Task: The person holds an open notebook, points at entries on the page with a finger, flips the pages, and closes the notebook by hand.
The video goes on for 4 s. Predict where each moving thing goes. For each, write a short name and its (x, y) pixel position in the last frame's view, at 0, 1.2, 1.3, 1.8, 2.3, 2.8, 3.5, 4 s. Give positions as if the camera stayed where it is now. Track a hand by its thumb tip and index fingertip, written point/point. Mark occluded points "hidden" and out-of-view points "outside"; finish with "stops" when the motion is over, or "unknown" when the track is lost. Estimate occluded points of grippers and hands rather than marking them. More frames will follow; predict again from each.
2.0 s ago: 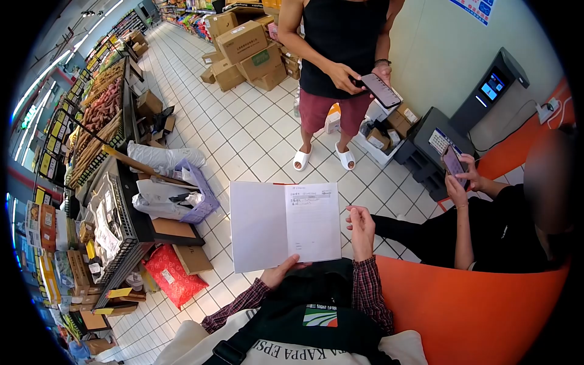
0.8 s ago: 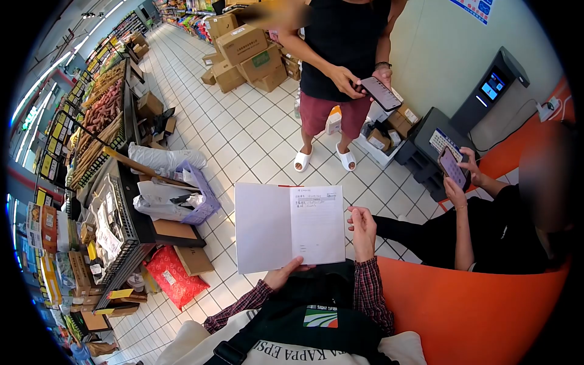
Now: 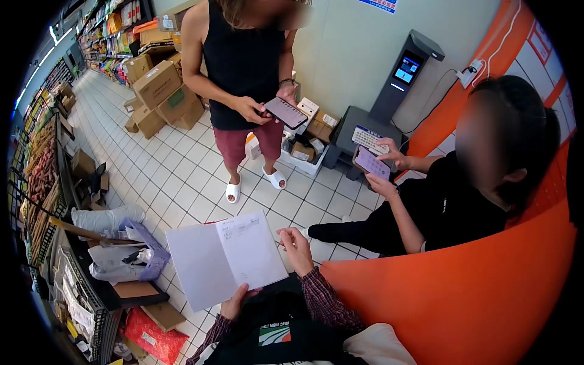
red and white notebook: (227, 258) (204, 277) (204, 278) (197, 281) (193, 283) (198, 282) (225, 317) (228, 318)
left hand: (245, 285)/(247, 278) (216, 304)/(223, 298) (216, 305)/(224, 300) (210, 308)/(219, 303) (208, 310)/(215, 304) (214, 313)/(224, 311) (225, 341)/(224, 328) (239, 350)/(242, 342)
right hand: (283, 233)/(279, 233) (270, 276)/(267, 276) (270, 278)/(267, 278) (262, 287)/(261, 286) (255, 290)/(254, 290) (267, 287)/(263, 285) (274, 283)/(257, 280) (301, 315)/(284, 311)

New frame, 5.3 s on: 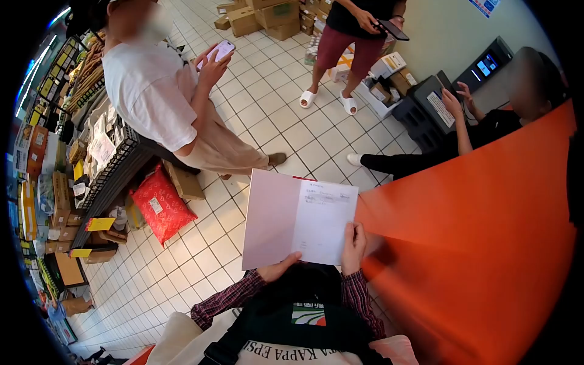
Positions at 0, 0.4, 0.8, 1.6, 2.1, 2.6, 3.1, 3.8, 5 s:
red and white notebook: (299, 220) (306, 226) (311, 224) (306, 220) (305, 218) (308, 211) (312, 209) stops
left hand: (298, 254)/(298, 247) (303, 264)/(304, 261) (306, 262)/(307, 260) (304, 256)/(304, 256) (302, 253)/(303, 254) (300, 247)/(303, 251) (305, 247)/(305, 248) (302, 247)/(303, 247) (301, 243)/(295, 227)
right hand: (350, 223)/(345, 227) (353, 228)/(349, 232) (357, 226)/(352, 231) (350, 219)/(345, 224) (348, 215)/(343, 220) (346, 211)/(344, 217) (348, 211)/(345, 218) (345, 210)/(343, 218) (340, 205)/(336, 211)

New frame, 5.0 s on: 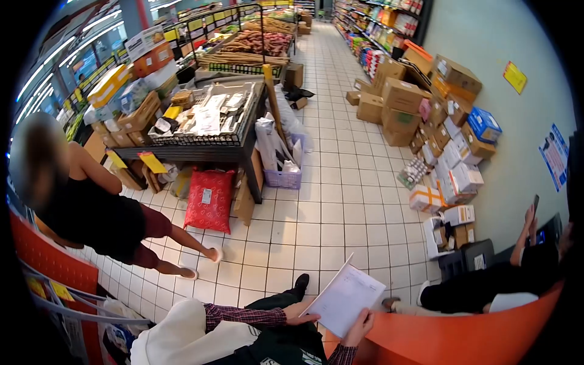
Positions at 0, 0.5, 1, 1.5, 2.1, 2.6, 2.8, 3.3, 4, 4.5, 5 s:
red and white notebook: (345, 297) (336, 287) (330, 281) (324, 279) (325, 279) (347, 292) (355, 298) (375, 282) (398, 242) (430, 186) (432, 140)
left hand: (319, 317)/(321, 304) (314, 309)/(313, 309) (315, 306)/(314, 302) (309, 300)/(310, 300) (311, 298)/(309, 296) (327, 308)/(324, 309) (331, 315)/(329, 311) (347, 306)/(358, 269) (377, 241)/(377, 240) (422, 191)/(417, 190) (430, 143)/(424, 144)
right hand: (367, 309)/(360, 311) (363, 295)/(358, 299) (369, 298)/(364, 302) (371, 302)/(362, 299) (371, 310)/(360, 319) (367, 319)/(364, 319) (371, 321)/(368, 322) (385, 298)/(382, 299) (415, 259)/(404, 257) (444, 204)/(438, 208) (444, 151)/(441, 154)

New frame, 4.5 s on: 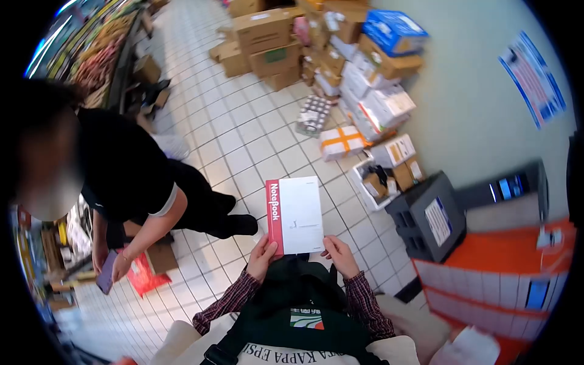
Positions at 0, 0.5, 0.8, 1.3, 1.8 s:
red and white notebook: (295, 215) (293, 103) (263, 64) (213, 38) (160, 54)
left hand: (275, 243)/(274, 231) (284, 120)/(280, 120) (262, 76)/(257, 79) (218, 42)/(215, 48) (167, 54)/(166, 61)
right hand: (325, 241)/(320, 243) (320, 113)/(318, 118) (291, 69)/(287, 74) (234, 30)/(234, 35) (171, 41)/(173, 44)

